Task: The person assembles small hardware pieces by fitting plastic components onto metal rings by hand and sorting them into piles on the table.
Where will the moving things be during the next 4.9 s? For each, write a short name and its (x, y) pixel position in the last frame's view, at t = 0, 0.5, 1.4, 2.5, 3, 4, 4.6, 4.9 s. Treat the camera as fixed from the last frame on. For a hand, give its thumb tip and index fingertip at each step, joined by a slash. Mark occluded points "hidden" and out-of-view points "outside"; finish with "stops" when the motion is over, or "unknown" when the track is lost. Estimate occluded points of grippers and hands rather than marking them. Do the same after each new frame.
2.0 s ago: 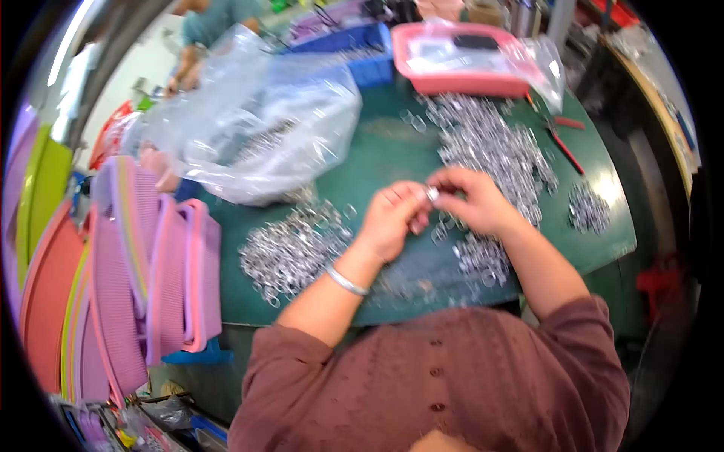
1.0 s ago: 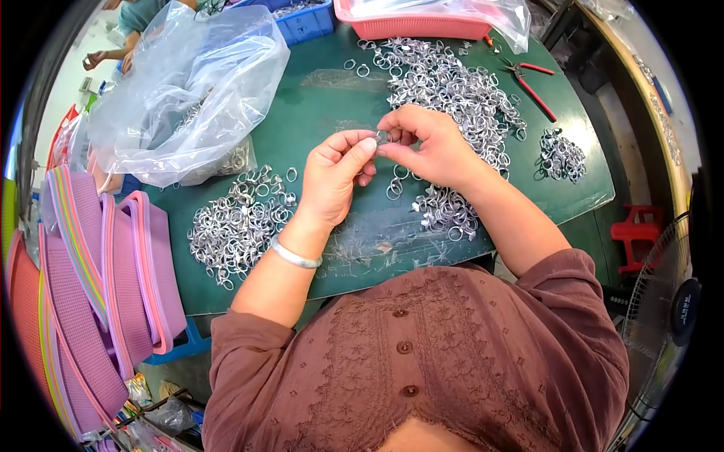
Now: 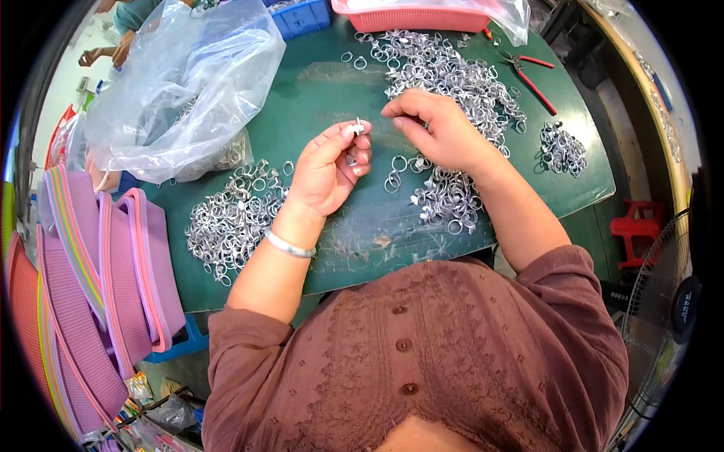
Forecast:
silver metal ring: (358, 128) (351, 154) hidden hidden hidden hidden hidden hidden
silver metal ring: (399, 164) (401, 166) (376, 132) (372, 131) (376, 130) (358, 129) hidden hidden
silver metal ring: (394, 179) (394, 179) (394, 179) (394, 179) (394, 179) (394, 179) (397, 175) (389, 146)
left hand: (348, 129)/(364, 126) (349, 133)/(365, 130) (369, 140)/(372, 136) (365, 134)/(370, 136) (360, 132)/(372, 132) (351, 130)/(368, 126) (362, 138)/(369, 141) (388, 153)/(389, 158)
right hand: (402, 121)/(392, 113) (407, 156)/(403, 150) (387, 140)/(377, 116) (384, 143)/(383, 123) (386, 143)/(382, 121) (403, 120)/(393, 113) (403, 171)/(398, 166) (399, 147)/(394, 143)

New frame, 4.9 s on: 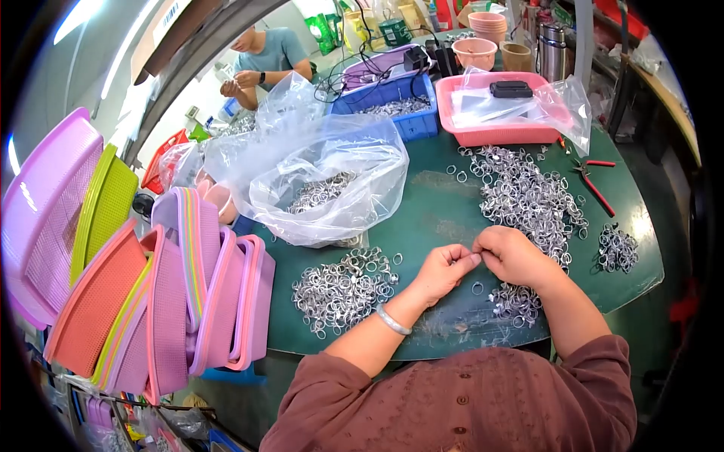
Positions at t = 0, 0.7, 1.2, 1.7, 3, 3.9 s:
silver metal ring: (477, 253) (472, 248) (470, 246) (471, 247) (471, 248) (462, 238)
left hand: (476, 258)/(476, 262) (469, 249)/(469, 255) (467, 247)/(469, 247) (463, 246)/(466, 249) (464, 246)/(470, 253) (451, 235)/(465, 237)
right hand: (485, 255)/(481, 252) (477, 261)/(473, 243) (477, 254)/(470, 232) (476, 255)/(467, 231) (474, 257)/(465, 238) (482, 245)/(472, 216)

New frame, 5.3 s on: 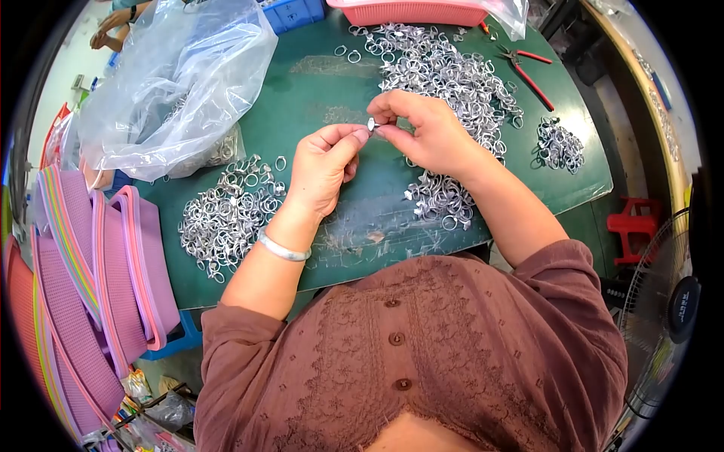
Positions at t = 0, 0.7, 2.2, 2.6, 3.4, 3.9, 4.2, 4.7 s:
left hand: (362, 132)/(368, 133) (362, 133)/(363, 132) (360, 130)/(361, 132) (359, 133)/(362, 130) (373, 142)/(367, 134) (361, 133)/(362, 131) stops
right hand: (385, 131)/(377, 112) (378, 136)/(362, 114) (382, 138)/(371, 123) (382, 137)/(373, 121) (376, 143)/(369, 124) (373, 140)/(368, 119) (372, 141)/(369, 122) (372, 142)/(374, 125)

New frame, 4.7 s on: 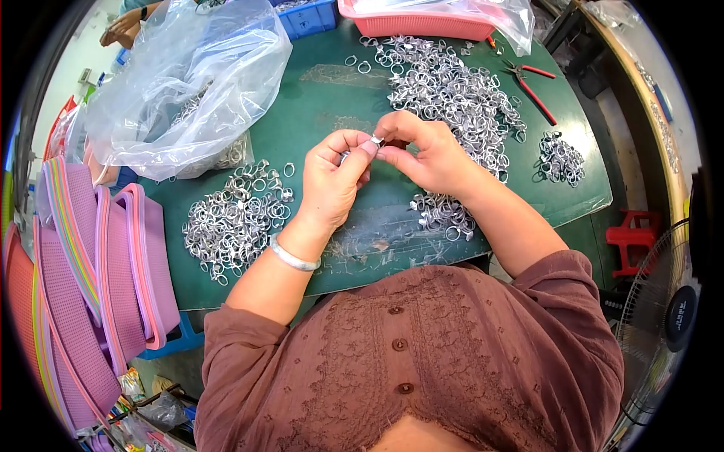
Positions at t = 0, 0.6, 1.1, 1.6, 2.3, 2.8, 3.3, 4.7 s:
silver metal ring: (377, 140) (387, 141) (366, 183) (363, 232) (369, 281) (373, 296) (381, 282) (406, 262)
left hand: (370, 143)/(372, 143) (377, 143)/(381, 143) (356, 182)/(364, 192) (357, 222)/(365, 235) (357, 267)/(363, 282) (363, 280)/(366, 295) (373, 264)/(375, 281) (392, 271)/(398, 271)
right hand: (382, 153)/(384, 136) (384, 152)/(387, 136) (375, 198)/(369, 184) (378, 246)/(374, 237) (378, 293)/(377, 290) (381, 306)/(384, 305) (389, 295)/(393, 290) (413, 276)/(404, 253)

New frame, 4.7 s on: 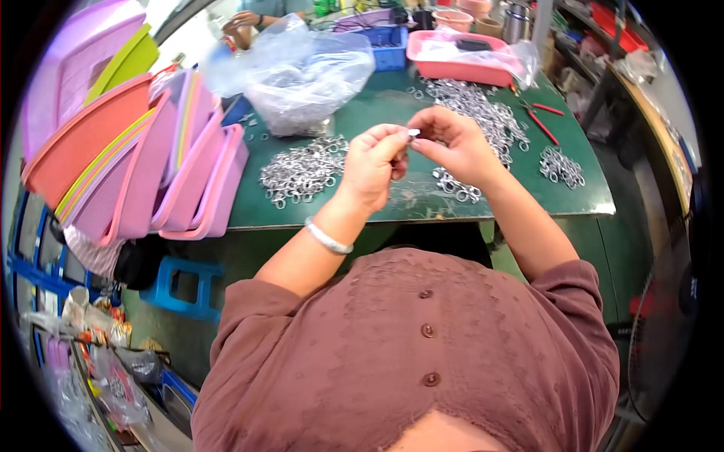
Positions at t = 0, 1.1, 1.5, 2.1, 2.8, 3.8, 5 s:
silver metal ring: (413, 132) (404, 127) (385, 131) (361, 149) (386, 139) (386, 135) (409, 114)
left hand: (405, 133)/(408, 137) (399, 131)/(401, 131) (381, 137)/(385, 138) (356, 149)/(358, 156) (375, 137)/(381, 140) (381, 136)/(383, 140) (404, 111)/(407, 118)
right hand: (417, 145)/(413, 128) (410, 138)/(405, 114) (394, 140)/(384, 117) (344, 128)/(312, 125) (393, 144)/(384, 132) (391, 142)/(381, 127) (412, 123)/(406, 108)

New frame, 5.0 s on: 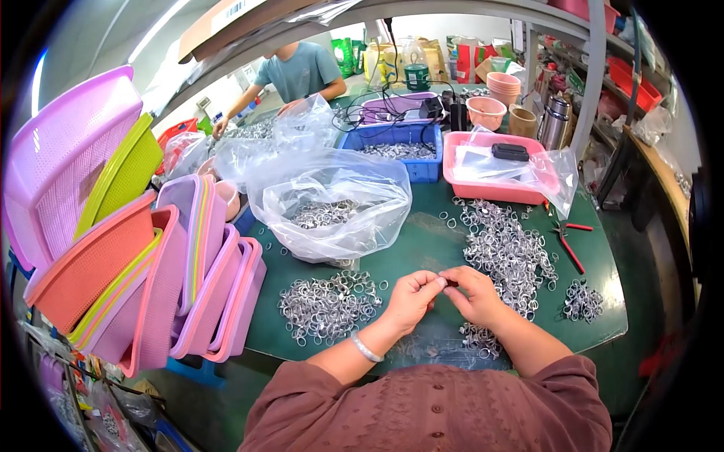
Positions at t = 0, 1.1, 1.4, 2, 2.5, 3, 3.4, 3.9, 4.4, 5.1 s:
silver metal ring: (446, 281) (441, 276) (439, 274) (434, 271) (411, 301) (423, 311) (421, 296) (466, 309) (470, 318) (469, 322)
left hand: (442, 279)/(443, 286) (435, 276)/(440, 279) (433, 273)/(438, 277) (429, 269)/(433, 274) (405, 298)/(409, 303) (417, 309)/(422, 315) (417, 295)/(420, 300) (461, 313)/(465, 310) (464, 326)/(469, 315) (466, 330)/(470, 313)
right hand: (448, 292)/(444, 277) (444, 284)/(440, 272) (442, 282)/(437, 269) (376, 140)/(350, 128) (365, 129)/(355, 130) (381, 129)/(355, 123) (436, 200)/(411, 185) (472, 315)/(457, 298) (475, 322)/(473, 310) (474, 324)/(477, 317)

